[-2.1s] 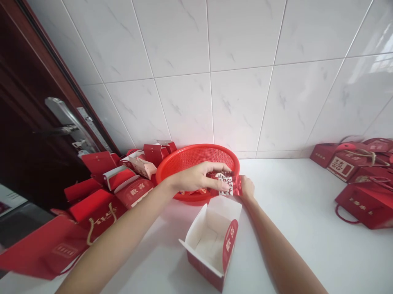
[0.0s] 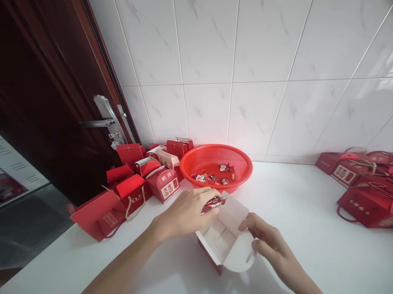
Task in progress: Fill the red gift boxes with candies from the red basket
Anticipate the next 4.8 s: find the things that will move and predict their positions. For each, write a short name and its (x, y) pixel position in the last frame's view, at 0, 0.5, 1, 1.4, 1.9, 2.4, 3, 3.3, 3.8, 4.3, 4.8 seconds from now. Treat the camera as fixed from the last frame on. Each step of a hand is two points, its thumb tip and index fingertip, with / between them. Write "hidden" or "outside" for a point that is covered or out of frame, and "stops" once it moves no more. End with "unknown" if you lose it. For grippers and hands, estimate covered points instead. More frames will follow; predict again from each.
red gift box with white interior: (225, 238) (223, 237) (223, 236) (220, 233) (215, 232) (213, 229) (213, 231) (215, 239) (218, 247) (219, 253) (222, 265)
bunch of red and white wrapped candies: (213, 204) (213, 205) (213, 206) (210, 201) (204, 192) (203, 189) (207, 193) (217, 208) (217, 231) (215, 241) (219, 250)
left hand: (217, 207)/(222, 204) (217, 207)/(221, 205) (218, 208)/(222, 205) (215, 205)/(219, 201) (213, 197)/(213, 191) (212, 192)/(209, 192) (215, 198)/(214, 192) (219, 211)/(220, 213) (217, 239)/(210, 245) (210, 253)/(214, 255) (220, 269)/(235, 266)
right hand: (250, 238)/(241, 238) (250, 239)/(240, 232) (250, 237)/(239, 230) (247, 237)/(238, 229) (242, 239)/(234, 231) (240, 240)/(232, 231) (239, 237)/(233, 232) (236, 241)/(231, 232) (238, 241)/(235, 246) (243, 233)/(238, 235) (217, 222)/(213, 226)

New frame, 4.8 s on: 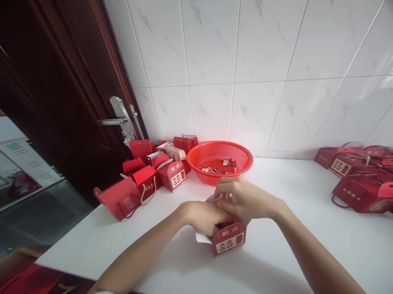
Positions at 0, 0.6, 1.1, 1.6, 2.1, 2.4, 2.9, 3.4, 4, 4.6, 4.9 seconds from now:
red gift box with white interior: (226, 232) (223, 227) (221, 223) (218, 216) (217, 214) (218, 214) (218, 209) stops
bunch of red and white wrapped candies: (223, 225) (223, 214) (223, 211) (220, 209) (220, 208) (220, 208) (218, 178) (219, 173) (220, 168) (224, 170) (229, 171)
left hand: (224, 238)/(237, 237) (222, 226)/(227, 223) (222, 223)/(229, 219) (218, 219)/(224, 215) (216, 216)/(225, 214) (215, 214)/(223, 212) (227, 183)/(229, 177) (224, 170)/(226, 172) (220, 170)/(223, 172) (224, 167)/(227, 168) (211, 175)/(225, 165)
right hand: (221, 200)/(217, 203) (237, 215)/(231, 214) (236, 223)/(218, 207) (229, 217)/(218, 204) (226, 217)/(214, 201) (226, 218)/(216, 201) (223, 192)/(216, 168) (224, 176)/(224, 166) (231, 165)/(231, 164) (227, 168)/(227, 169) (233, 164)/(233, 163)

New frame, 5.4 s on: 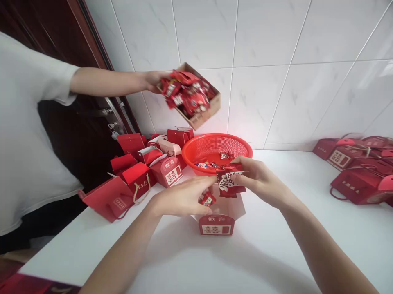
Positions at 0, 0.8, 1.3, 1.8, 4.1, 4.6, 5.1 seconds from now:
red gift box with white interior: (216, 212) (216, 212) (216, 212) (216, 212) (227, 222) (230, 219) (230, 219)
bunch of red and white wrapped candies: (227, 183) (223, 186) (229, 185) (230, 184) (227, 222) (231, 218) (231, 218)
left hand: (213, 212)/(219, 196) (215, 195)/(224, 189) (225, 178)/(225, 173) (216, 191)/(215, 189) (221, 234)/(241, 193) (214, 160)/(219, 157) (220, 163)/(222, 160)
right hand: (228, 176)/(226, 175) (230, 174)/(231, 172) (225, 185)/(224, 171) (229, 184)/(224, 171) (234, 226)/(231, 232) (254, 189)/(241, 175) (255, 181)/(244, 171)

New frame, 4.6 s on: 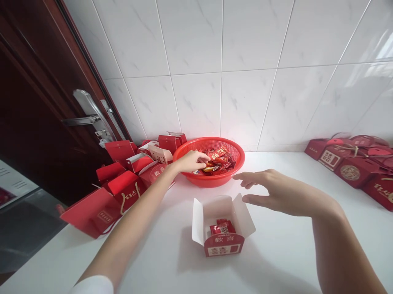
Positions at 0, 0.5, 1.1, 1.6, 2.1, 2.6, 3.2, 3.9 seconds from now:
small yellow wrapped candy: hidden (214, 165) (216, 155) (218, 165) (219, 163) (216, 166) stops
bunch of red and gold wrapped candies: hidden hidden hidden hidden (211, 160) (220, 153) (219, 156) (221, 158)
left hand: (206, 166)/(211, 162) (213, 168)/(215, 165) (219, 156)/(216, 157) (212, 177)/(213, 175) (218, 167)/(214, 162) (228, 147)/(224, 147) (229, 151)/(215, 156) (220, 138)/(210, 157)
right hand: (244, 196)/(232, 182) (245, 188)/(235, 177) (222, 170)/(217, 154) (219, 172)/(218, 177) (220, 171)/(217, 159) (220, 161)/(224, 147) (219, 164)/(219, 151) (220, 164)/(223, 160)

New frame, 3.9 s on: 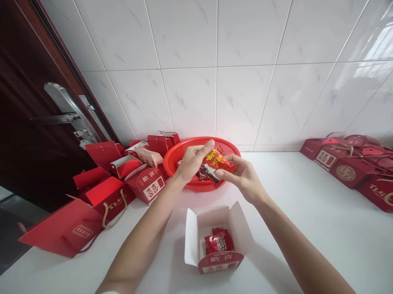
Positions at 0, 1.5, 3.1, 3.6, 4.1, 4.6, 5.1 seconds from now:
red gift box with white interior: (218, 241) (218, 241) (215, 260) (217, 259) (216, 256) stops
bunch of red and gold wrapped candies: (217, 163) (241, 181) (210, 259) (215, 247) (217, 253) (219, 258) (214, 252)
left hand: (216, 141)/(205, 161) (216, 194)/(214, 196) (200, 293)/(217, 219) (200, 291)/(216, 215) (202, 286)/(219, 211) (204, 290)/(223, 214) (204, 287)/(222, 209)
right hand: (216, 171)/(219, 165) (242, 181)/(243, 176) (230, 241)/(228, 259) (236, 248)/(246, 265) unknown

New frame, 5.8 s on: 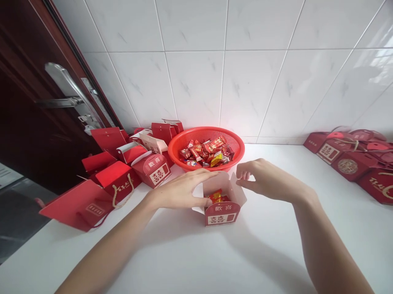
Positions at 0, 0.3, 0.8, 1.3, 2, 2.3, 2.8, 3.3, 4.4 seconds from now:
left hand: (215, 201)/(224, 172) (221, 197)/(223, 172) (226, 185)/(221, 170) (216, 195)/(226, 175) (218, 197)/(223, 183) (217, 197)/(222, 183) (219, 197)/(226, 184) (217, 195)/(224, 178) (221, 191)/(227, 189)
right hand: (240, 182)/(240, 186) (233, 197)/(234, 205) (227, 218)/(225, 197) (230, 213)/(228, 196) (236, 199)/(240, 209) (238, 199)/(251, 207) (239, 199)/(250, 207) (236, 203)/(235, 204) (234, 191)/(248, 195)

